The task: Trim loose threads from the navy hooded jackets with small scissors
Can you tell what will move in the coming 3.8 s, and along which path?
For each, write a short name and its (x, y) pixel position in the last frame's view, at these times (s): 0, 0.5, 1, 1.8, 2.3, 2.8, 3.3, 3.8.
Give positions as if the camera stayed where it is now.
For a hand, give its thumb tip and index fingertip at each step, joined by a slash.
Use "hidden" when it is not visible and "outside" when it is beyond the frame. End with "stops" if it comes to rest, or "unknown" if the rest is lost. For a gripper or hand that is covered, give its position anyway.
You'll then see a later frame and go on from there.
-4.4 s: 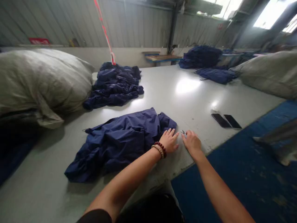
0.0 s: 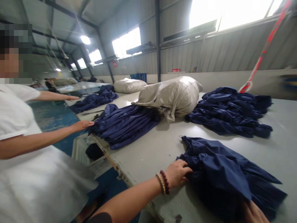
navy hooded jacket: (227, 177) (206, 163) (252, 177) (212, 195) (212, 194) (214, 195) (215, 195) (213, 193)
left hand: (189, 182)/(193, 173) (170, 156)/(171, 154) (147, 114)/(149, 114) (188, 199)/(191, 176) (153, 158)/(147, 147) (168, 117)/(168, 117) (256, 215)/(247, 193) (223, 207)/(229, 197)

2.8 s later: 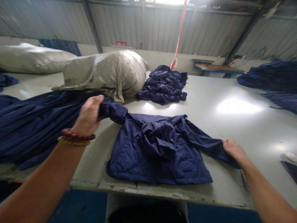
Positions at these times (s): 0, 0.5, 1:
left hand: (102, 96)/(106, 97) (177, 147)/(174, 137) (161, 153)/(164, 145)
right hand: (222, 139)/(223, 145) (210, 114)/(210, 115) (161, 116)/(163, 111)

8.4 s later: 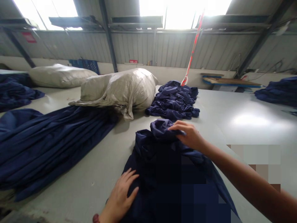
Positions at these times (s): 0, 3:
left hand: (137, 186)/(139, 176) outside/(131, 198)
right hand: (176, 134)/(167, 131) (165, 109)/(169, 108)

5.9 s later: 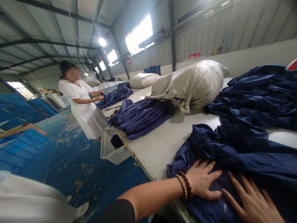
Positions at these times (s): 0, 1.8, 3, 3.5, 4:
navy hooded jacket: (237, 170) (237, 170) (230, 184) (224, 180) (225, 174)
left hand: (226, 196)/(222, 170) (219, 191)/(219, 173) (221, 171)/(222, 171) (233, 211)/(247, 213) outside
right hand: (235, 201)/(223, 187) (230, 194)/(227, 174) (235, 165)/(233, 164) (254, 222)/(253, 217) outside

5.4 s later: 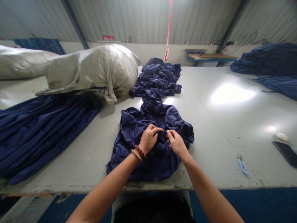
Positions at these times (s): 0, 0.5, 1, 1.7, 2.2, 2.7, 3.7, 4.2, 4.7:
navy hooded jacket: (151, 141) (152, 141) (151, 142) (152, 143) (151, 144) (155, 143) (152, 142) (155, 125) (155, 126)
left hand: (157, 134)/(164, 131) (159, 139)/(159, 135) (156, 143)/(159, 136) (161, 156)/(158, 150) (140, 151)/(146, 142) (155, 117)/(153, 111) (155, 155)/(155, 135) (154, 144)/(159, 134) (159, 139)/(158, 126)
right hand: (167, 131)/(165, 131) (160, 141)/(162, 137) (160, 145)/(161, 141) (165, 149)/(159, 152) (166, 146)/(165, 138) (208, 107)/(207, 111) (147, 95)/(153, 90) (155, 71)/(154, 70) unknown

